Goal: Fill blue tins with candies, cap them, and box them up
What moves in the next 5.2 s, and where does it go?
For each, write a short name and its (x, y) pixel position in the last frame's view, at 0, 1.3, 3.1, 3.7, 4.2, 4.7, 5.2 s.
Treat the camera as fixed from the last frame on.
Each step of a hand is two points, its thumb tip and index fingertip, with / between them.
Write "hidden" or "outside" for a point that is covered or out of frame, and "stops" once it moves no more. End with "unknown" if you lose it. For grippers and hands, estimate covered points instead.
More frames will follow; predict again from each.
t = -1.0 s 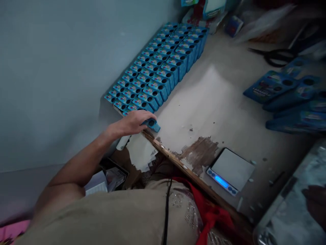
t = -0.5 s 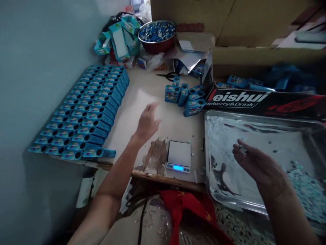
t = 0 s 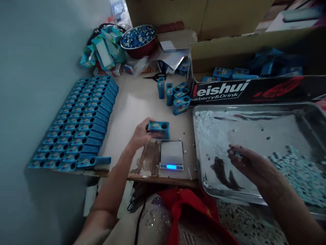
blue candy tin: (158, 129) (173, 150) (173, 150) (173, 150) (178, 148) (175, 150) (172, 153)
left hand: (162, 133)/(155, 125) (122, 163)/(126, 151) (149, 153)/(149, 144) (158, 155)/(156, 141) (179, 154)/(183, 141) (176, 153)/(181, 142) (165, 154)/(164, 142)
right hand: (232, 150)/(233, 147) (209, 139)/(205, 139) (219, 153)/(217, 153) (181, 144)/(177, 149) (199, 146)/(196, 146) (187, 147)/(181, 147) (185, 153)/(177, 151)

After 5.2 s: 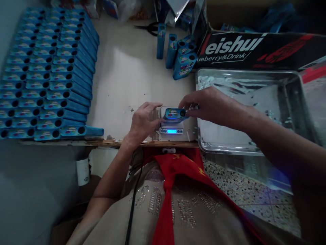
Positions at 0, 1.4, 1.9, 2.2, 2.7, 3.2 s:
blue candy tin: (175, 114) (175, 114) (133, 96) (85, 112) (95, 119) (115, 115)
blue candy tin: (184, 65) (184, 65) (184, 65) (181, 68) (172, 111) (174, 106)
left hand: (163, 118)/(163, 105) (166, 119)/(166, 105) (141, 102)/(134, 92) (93, 113)/(94, 104) (99, 120)/(96, 117) (117, 121)/(119, 107)
right hand: (188, 112)/(178, 112) (186, 108)/(171, 106) (191, 77)/(186, 73) (184, 68)/(186, 70) (177, 114)/(176, 116) (220, 114)/(217, 115)

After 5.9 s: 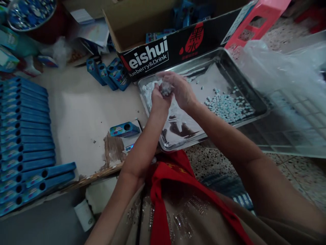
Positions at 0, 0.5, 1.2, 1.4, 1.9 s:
handful of pale blue candies: (166, 88) (170, 91) (175, 93) (217, 94) hidden

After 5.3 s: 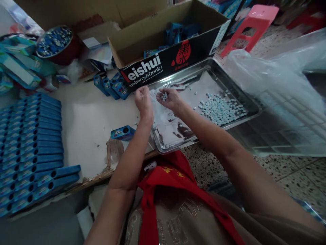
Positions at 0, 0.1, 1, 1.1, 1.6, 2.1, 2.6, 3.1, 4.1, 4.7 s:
right hand: (157, 86)/(160, 89) (156, 80)/(158, 86) (193, 93)/(194, 98) (181, 100)/(181, 99) (155, 106)/(152, 104) (156, 102)/(154, 99) (181, 103)/(183, 100) (157, 114)/(155, 114) (163, 104)/(166, 104) (145, 99)/(143, 100)

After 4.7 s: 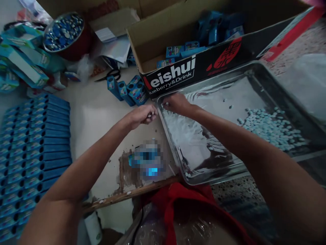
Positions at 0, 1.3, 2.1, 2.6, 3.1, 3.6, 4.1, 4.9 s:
blue candy tin: (143, 157) (143, 157) (143, 157) (143, 157) (143, 157) (146, 156) (148, 155) (143, 147)
right hand: (165, 106)/(163, 106) (245, 112)/(246, 112) (201, 137)/(201, 133) (216, 147)/(216, 146) (206, 147)/(201, 145) (196, 141)/(194, 139) (192, 170)/(187, 170) (253, 144)/(248, 139)

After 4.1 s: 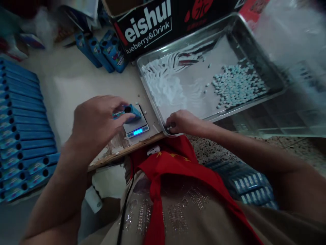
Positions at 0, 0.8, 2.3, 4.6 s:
blue candy tin: (127, 112) (121, 106) stops
pile of pale blue candies: (238, 84) (238, 84) (248, 67) outside
left hand: (137, 113)/(139, 107) (184, 126)/(189, 120) (236, 69)/(226, 62) (271, 70)/(266, 60)
right hand: (172, 129)/(168, 130) (223, 97)/(219, 95) (244, 71)/(245, 82) outside

